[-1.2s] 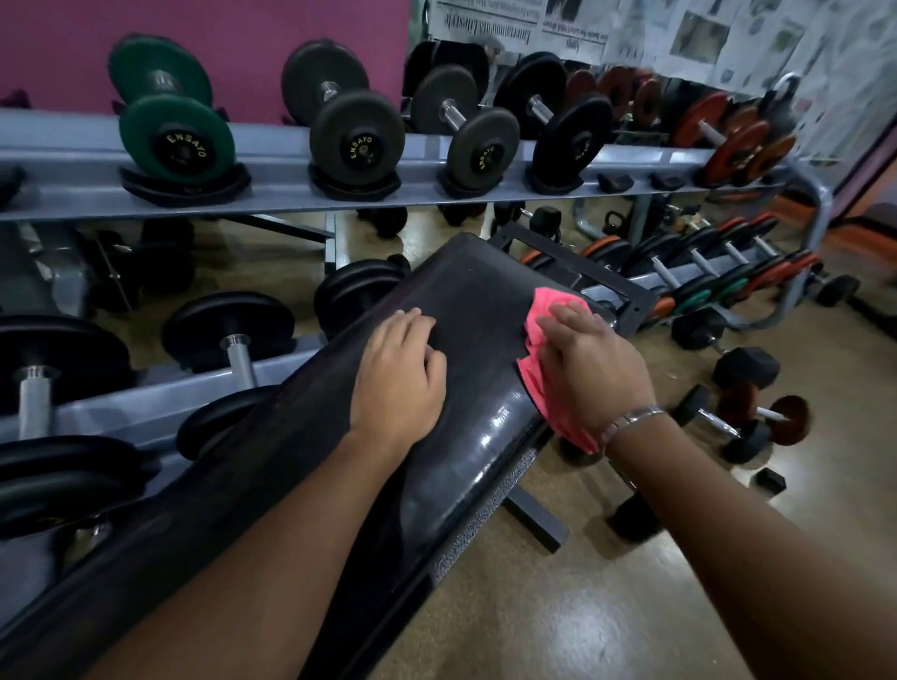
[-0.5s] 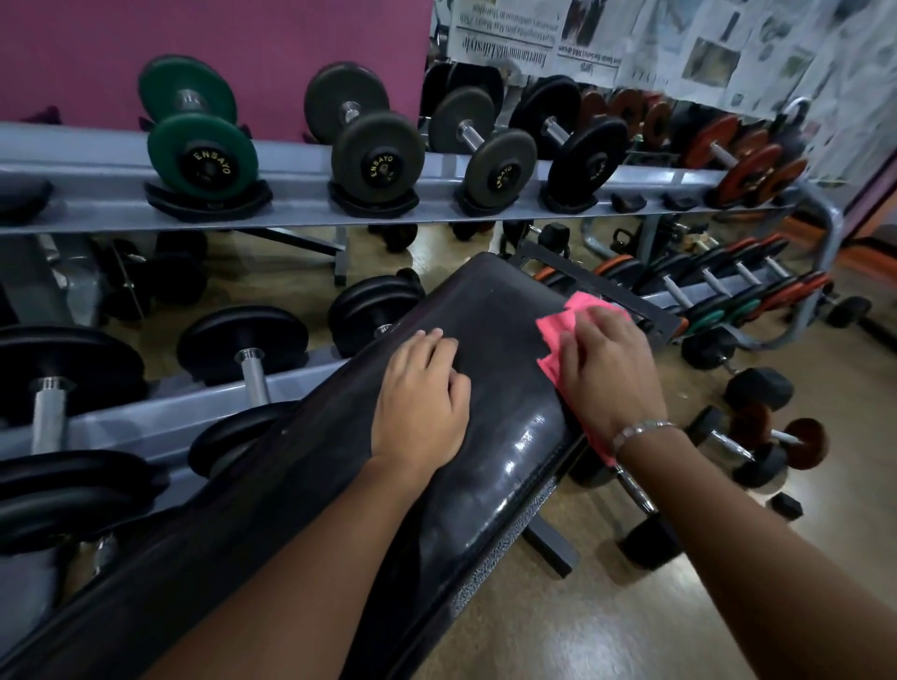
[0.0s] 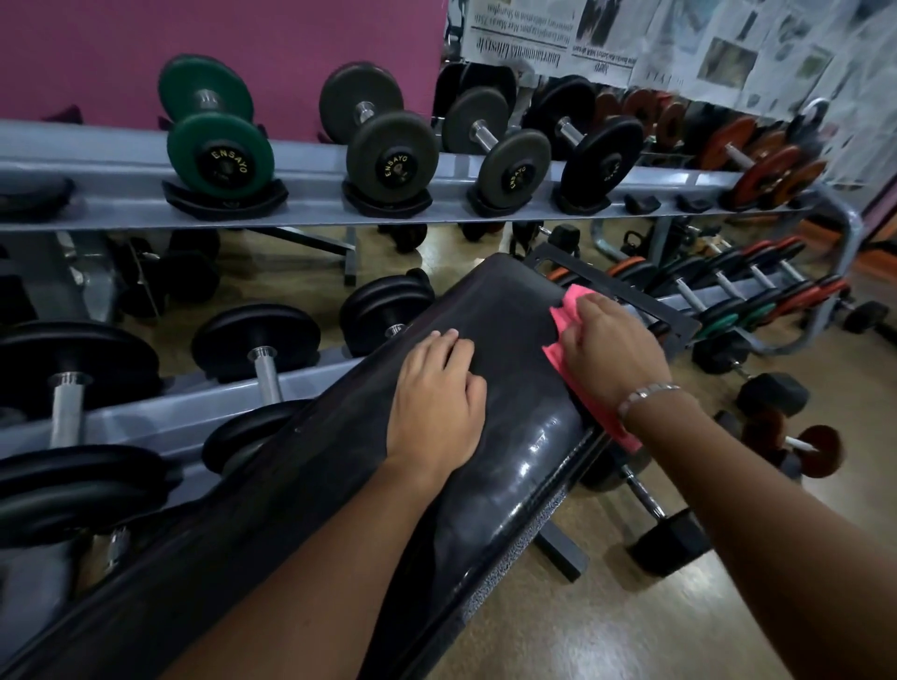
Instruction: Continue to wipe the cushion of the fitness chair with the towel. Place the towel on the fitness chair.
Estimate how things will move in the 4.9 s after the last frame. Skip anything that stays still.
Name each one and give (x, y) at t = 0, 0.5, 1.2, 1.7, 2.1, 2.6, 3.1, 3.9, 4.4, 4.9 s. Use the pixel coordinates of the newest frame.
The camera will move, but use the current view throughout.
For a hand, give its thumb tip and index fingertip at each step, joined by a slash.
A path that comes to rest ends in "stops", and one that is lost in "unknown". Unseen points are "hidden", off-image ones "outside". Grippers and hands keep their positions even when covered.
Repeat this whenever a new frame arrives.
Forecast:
pink towel: (577, 358) (523, 338) (535, 321) (518, 301) (519, 299) (482, 289) (444, 349) outside hidden hidden
left hand: (466, 373)/(466, 350) (466, 356)/(464, 348) (459, 351)/(464, 343) (459, 348)/(464, 340) (460, 350)/(465, 340) (459, 350)/(465, 342) (375, 354)/(390, 360) outside unknown
right hand: (574, 319)/(579, 323) (521, 350)/(527, 334) (519, 309)/(539, 286) (510, 291)/(520, 295) (510, 276)/(513, 280) (466, 254)/(473, 265) (438, 347)/(430, 326) unknown

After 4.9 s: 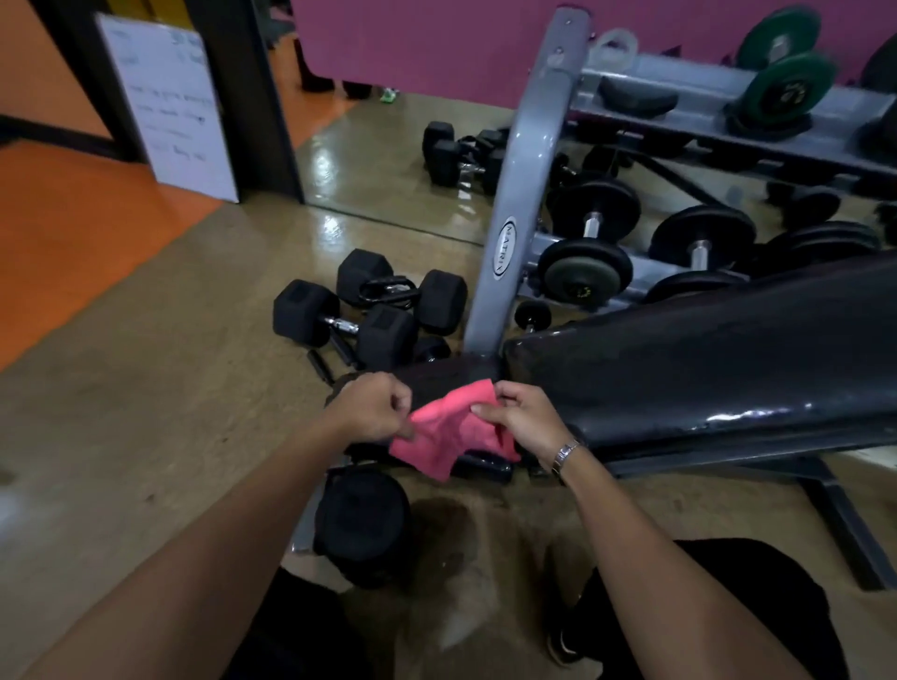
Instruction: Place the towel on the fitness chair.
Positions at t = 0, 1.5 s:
pink towel: (451, 428) (362, 518)
left hand: (418, 441)/(399, 424) (322, 488)/(317, 480)
right hand: (471, 412)/(476, 410) (402, 476)/(400, 485)

